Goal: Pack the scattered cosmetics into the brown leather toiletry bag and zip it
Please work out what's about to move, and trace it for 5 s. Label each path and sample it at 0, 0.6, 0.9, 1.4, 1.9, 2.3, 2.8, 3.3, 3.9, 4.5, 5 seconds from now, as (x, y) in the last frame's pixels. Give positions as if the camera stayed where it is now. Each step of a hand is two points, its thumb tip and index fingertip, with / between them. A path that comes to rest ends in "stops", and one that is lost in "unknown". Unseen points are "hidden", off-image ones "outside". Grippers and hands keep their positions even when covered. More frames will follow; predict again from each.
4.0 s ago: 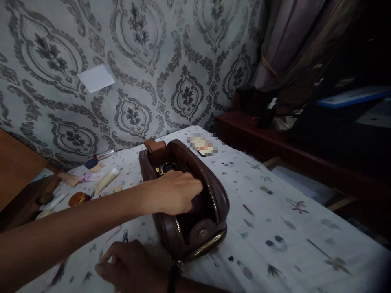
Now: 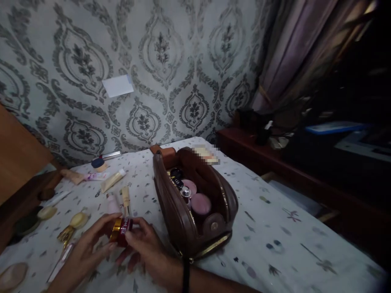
red jar with gold lid: (122, 230) (119, 225) (119, 209) (144, 186) (176, 160) (139, 198) (124, 225) (122, 228) (122, 232) stops
left hand: (113, 239)/(118, 215) (107, 232)/(113, 207) (110, 211)/(115, 187) (141, 187)/(142, 166) (175, 165)/(176, 146) (134, 203)/(139, 181) (116, 232)/(126, 208) (114, 232)/(124, 212) (112, 229)/(127, 214) (111, 229)/(126, 216) (112, 231)/(125, 217)
right hand: (127, 231)/(124, 224) (140, 215)/(113, 240) (122, 233)/(113, 261) (114, 246)/(110, 266) unknown

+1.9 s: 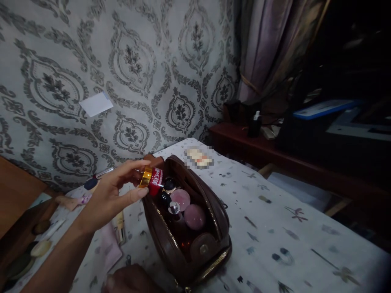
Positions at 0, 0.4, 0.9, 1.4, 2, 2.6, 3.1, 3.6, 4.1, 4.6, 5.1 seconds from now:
red jar with gold lid: (150, 179) (112, 231) (102, 264) (100, 268) (102, 272) (99, 274) (99, 275) (96, 279) stops
left hand: (146, 187)/(148, 163) (106, 238)/(116, 208) (96, 271)/(111, 236) (95, 271)/(110, 242) (94, 267)/(114, 243) (92, 269)/(113, 245) (93, 270)/(112, 247) (91, 271)/(111, 248) (91, 271)/(112, 248) (93, 269)/(112, 247) (95, 270)/(112, 246)

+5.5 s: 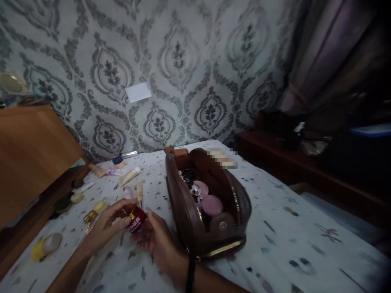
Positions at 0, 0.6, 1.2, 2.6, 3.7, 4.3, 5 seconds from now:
red jar with gold lid: (136, 218) (182, 150) hidden (188, 163) (191, 167) stops
small jar with yellow lid: (46, 247) (46, 247) (46, 247) (46, 247) (46, 247) (46, 243) (129, 219)
left hand: (132, 213)/(136, 203) (194, 152)/(190, 145) (191, 168)/(190, 164) (191, 156)/(192, 159) (98, 218)/(105, 215) (55, 243)/(53, 228) (136, 224)/(135, 208)
right hand: (149, 209)/(139, 217) (151, 202)/(135, 222) (142, 203)/(132, 224) (145, 206)/(133, 226) (132, 221)/(130, 228) (129, 224)/(129, 229) (136, 215)/(132, 222)

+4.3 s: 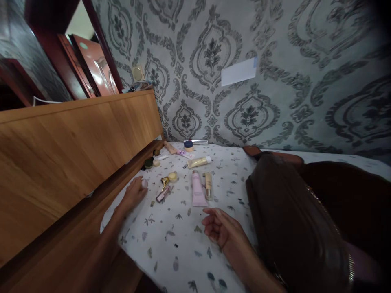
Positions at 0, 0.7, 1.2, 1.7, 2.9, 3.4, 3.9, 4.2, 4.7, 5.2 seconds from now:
small jar with yellow lid: (142, 185) (214, 205) (227, 219) (231, 227) (230, 220) (233, 223) (233, 212) (298, 178) (356, 182) (341, 200)
left hand: (146, 188)/(145, 177) (218, 212)/(216, 197) (222, 228)/(226, 208) (226, 233)/(226, 215) (225, 223)/(225, 204) (221, 224)/(228, 208) (227, 213)/(221, 195) (291, 176)/(270, 161) (355, 193)/(342, 179) (340, 205)/(329, 190)
right hand: (213, 210)/(205, 212) (223, 205)/(210, 208) (234, 200)/(219, 219) (235, 206)/(223, 223) (233, 208)/(226, 226) unknown

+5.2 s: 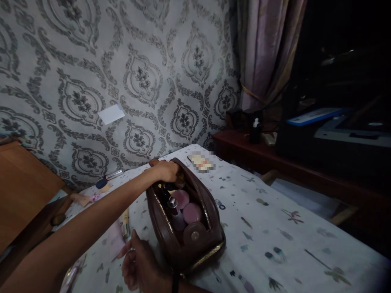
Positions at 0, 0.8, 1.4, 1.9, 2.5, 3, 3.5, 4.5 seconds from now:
right hand: (135, 231)/(120, 254) (132, 225)/(118, 254) (133, 221)/(118, 257) (134, 222)/(118, 257) (132, 224)/(117, 258) (125, 236)/(120, 256) (106, 256)/(122, 265) (99, 262)/(117, 246)

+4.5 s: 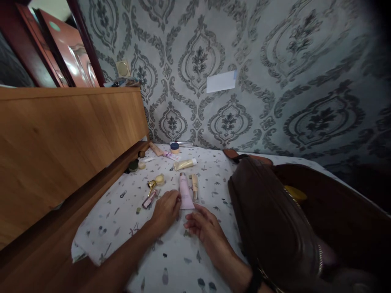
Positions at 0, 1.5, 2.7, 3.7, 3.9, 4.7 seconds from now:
slim beige makeup tube: (195, 186) (194, 194) (322, 171) (335, 206) (334, 206) (337, 202)
left hand: (178, 201)/(180, 204) (186, 181)/(183, 184) (323, 150)/(306, 142) (331, 193)/(329, 183) (330, 194)/(325, 183) (329, 189)/(315, 181)
right hand: (191, 211)/(193, 206) (211, 202)/(206, 210) (212, 199)/(200, 206) (213, 196)/(199, 206) (213, 196)/(200, 207) (222, 203)/(202, 209)

